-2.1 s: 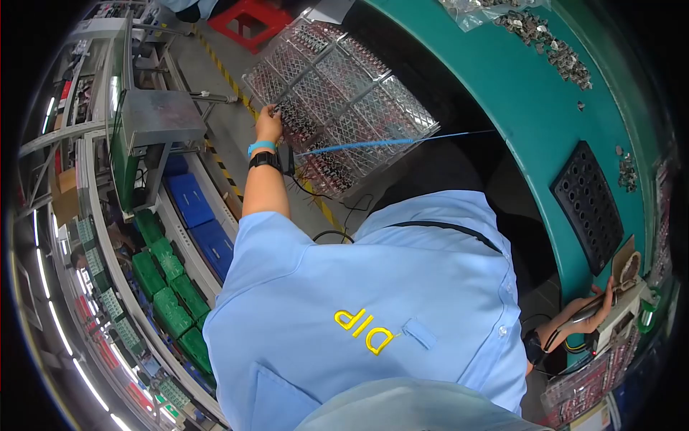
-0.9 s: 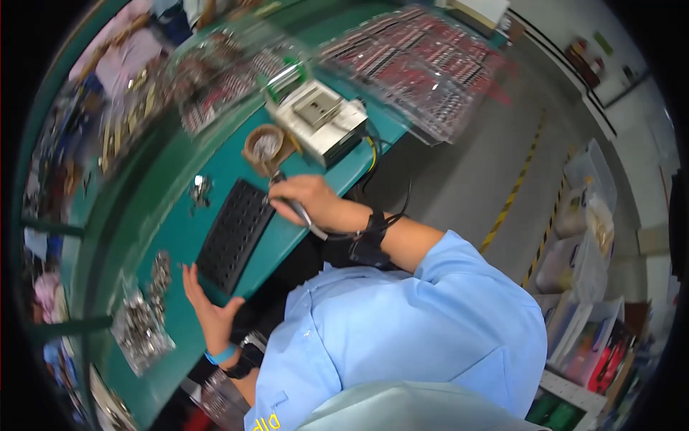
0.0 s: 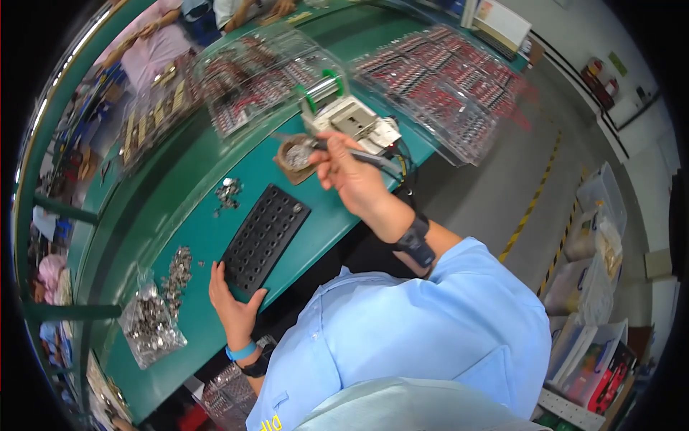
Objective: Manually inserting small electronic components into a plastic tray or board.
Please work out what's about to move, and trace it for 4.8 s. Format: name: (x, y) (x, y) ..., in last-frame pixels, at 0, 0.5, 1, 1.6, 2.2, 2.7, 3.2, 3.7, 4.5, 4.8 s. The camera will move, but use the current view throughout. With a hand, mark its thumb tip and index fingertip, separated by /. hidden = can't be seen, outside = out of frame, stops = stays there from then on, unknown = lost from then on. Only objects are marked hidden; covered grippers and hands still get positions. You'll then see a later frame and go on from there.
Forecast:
black plastic tray with holes: (265, 239) (265, 238) (264, 239) (261, 244) (257, 252) (244, 268) stops
soldering iron: (347, 153) (324, 123) (325, 113) (310, 123) stops
left hand: (259, 290)/(220, 264) (266, 289)/(228, 262) (267, 289)/(228, 263) (269, 285)/(222, 258) (263, 295)/(224, 265) (199, 266)/(196, 264) (200, 264)/(207, 264) (188, 270)/(190, 271) (186, 292)/(181, 289) (194, 305)/(192, 302)
right hand: (336, 139)/(317, 140) (352, 113)/(319, 122) (350, 105)/(318, 107) (267, 189)/(256, 191) (238, 191)/(236, 182) (227, 202)/(226, 197) (202, 265)/(198, 262) (229, 245)/(226, 241) (226, 263)/(225, 259) (222, 280)/(223, 277)

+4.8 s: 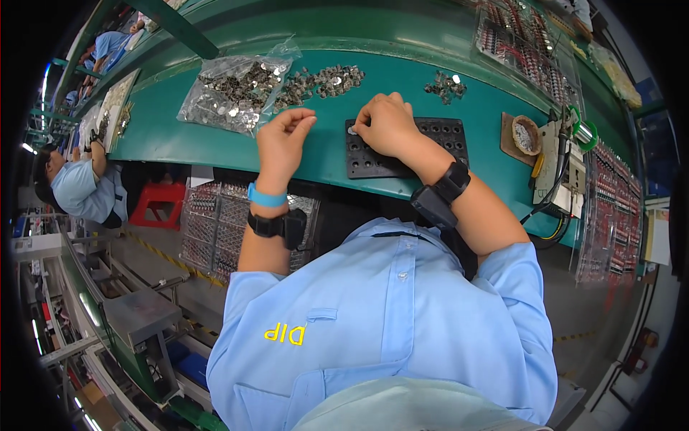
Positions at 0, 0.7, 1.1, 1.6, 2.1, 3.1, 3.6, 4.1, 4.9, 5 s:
small silver metal component: (314, 114) (355, 148) stops
small silver metal component: hidden hidden hidden hidden hidden (320, 135) (328, 146) (326, 148) (353, 154) (353, 155)
left hand: (311, 119)/(311, 115) (350, 148)/(350, 148) (351, 140)/(347, 136) (348, 136)/(342, 131) (330, 90)/(319, 92) (315, 138)/(321, 132) (322, 149)/(329, 143) (320, 150)/(325, 146) (348, 155)/(348, 156) (349, 156)/(349, 157)
right hand: (358, 130)/(362, 129) (335, 94)/(338, 91) (345, 94)/(343, 93) (331, 98)/(334, 94) (365, 132)/(365, 124) (375, 145)/(364, 135) (377, 143)/(367, 128) (362, 144)/(352, 130) (332, 94)/(341, 90) (332, 94)/(340, 91)

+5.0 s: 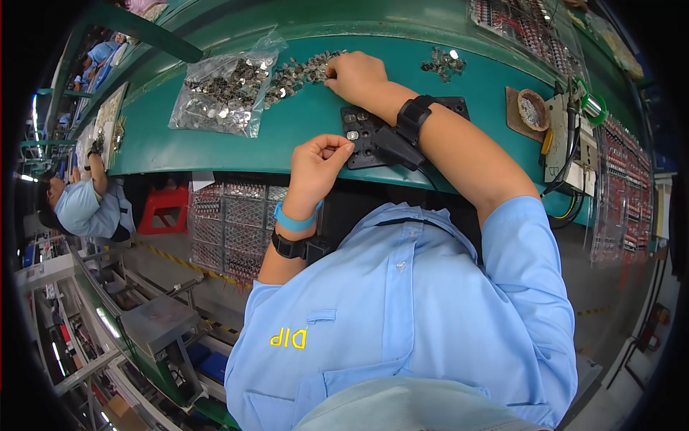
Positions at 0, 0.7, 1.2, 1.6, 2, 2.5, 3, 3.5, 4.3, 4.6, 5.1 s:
small silver metal component: hidden hidden hidden (368, 132) (371, 150) stops
small silver metal component: hidden hidden hidden hidden (324, 99) (335, 127) (358, 131) (367, 131) stops
left hand: (348, 146)/(348, 146) (350, 154)/(342, 155) (332, 126)/(317, 124) (300, 86)/(293, 82) (319, 99)/(316, 96) (334, 128)/(333, 125) (355, 132)/(349, 130) (365, 132)/(359, 126) (363, 154)/(353, 141) (345, 141)/(337, 131) (292, 97)/(285, 93)
right hand: (325, 83)/(333, 78) (319, 85)/(322, 77) (328, 85)/(333, 80) (376, 133)/(369, 126) (389, 162)/(375, 152) (373, 156)/(364, 143) (374, 161)/(372, 152) (384, 163)/(382, 151) (387, 168)/(375, 153) (383, 164)/(374, 150) (337, 81)/(333, 73)

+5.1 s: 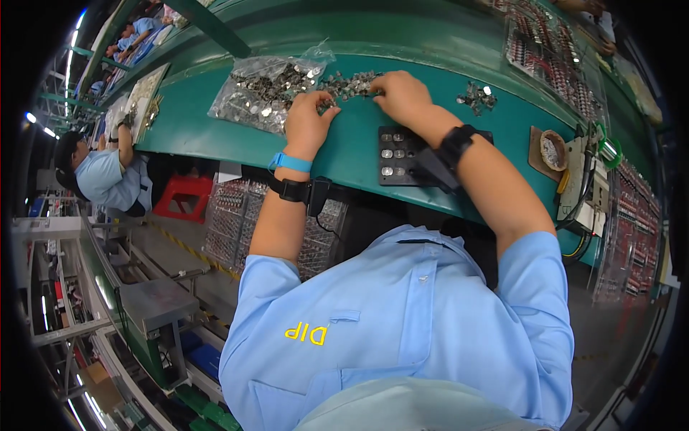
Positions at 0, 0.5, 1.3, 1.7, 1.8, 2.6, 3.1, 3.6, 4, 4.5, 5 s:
small silver metal component: hidden hidden (383, 143) (408, 158) (409, 154) stops
small silver metal component: hidden hidden hidden hidden hidden hidden (401, 158) (415, 170) stops
left hand: (334, 106)/(328, 102) (336, 108)/(336, 104) (379, 141)/(378, 140) (404, 156)/(401, 153) (406, 152)/(402, 150) (347, 121)/(339, 115) (393, 154)/(390, 150) (409, 165)/(407, 147) (337, 107)/(332, 101) (337, 114)/(330, 106) (337, 148)/(337, 143)
right hand: (378, 100)/(375, 91) (368, 98)/(368, 95) (420, 143)/(418, 137) (421, 149)/(417, 142) (423, 145)/(419, 139) (353, 108)/(352, 104) (431, 148)/(425, 139) (428, 192)/(419, 174) (429, 203)/(413, 172) (446, 193)/(431, 175) (424, 175)/(429, 170)

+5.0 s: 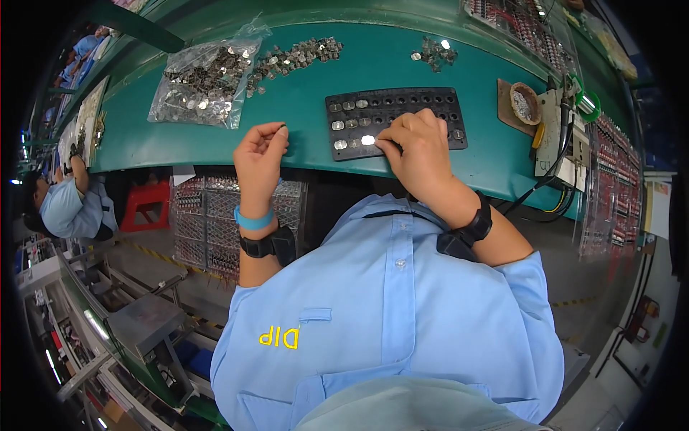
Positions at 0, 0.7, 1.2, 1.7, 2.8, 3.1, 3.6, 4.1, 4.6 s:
small silver metal component: (284, 127) (307, 145) (354, 155) (325, 137) (374, 103) stops
left hand: (283, 130)/(281, 124) (302, 146)/(307, 135) (341, 158)/(347, 150) (318, 136)/(326, 131) (333, 94)/(340, 82) (304, 95)/(307, 81) (293, 112)/(294, 99) (288, 93)/(285, 84) (306, 79)/(300, 75)
right hand: (383, 144)/(387, 137) (383, 151)/(371, 133) (324, 69)/(320, 61) (330, 63)/(326, 59) (388, 141)/(375, 125) (396, 139)/(382, 124) (381, 122)/(383, 112) (391, 128)/(382, 117) (328, 62)/(324, 56)

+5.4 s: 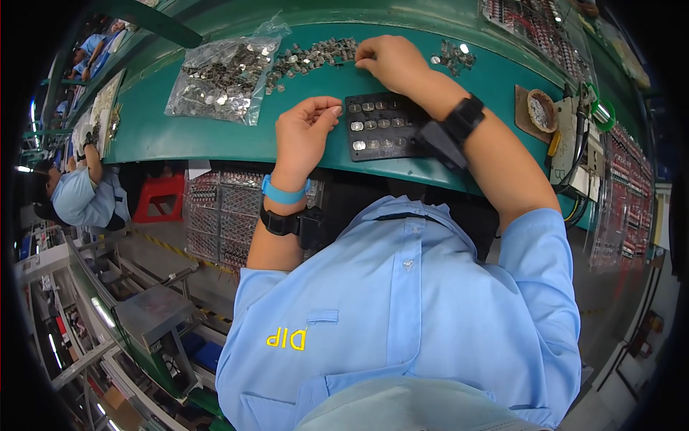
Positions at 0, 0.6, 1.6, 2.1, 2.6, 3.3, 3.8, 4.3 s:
small silver metal component: (339, 110) (407, 122) stops
small silver metal component: hidden (420, 132) (408, 143) (409, 142) (396, 141) stops
left hand: (337, 108)/(337, 103) (401, 115)/(395, 111) (326, 111)/(319, 100) (321, 111)/(315, 102) (320, 104)/(314, 97) (319, 103)/(315, 97) (318, 108)/(314, 103) (320, 98)/(315, 91)
right hand: (360, 66)/(360, 60) (426, 138)/(422, 126) (414, 146)/(413, 133) (420, 158)/(415, 143) (412, 150)/(403, 139) stops

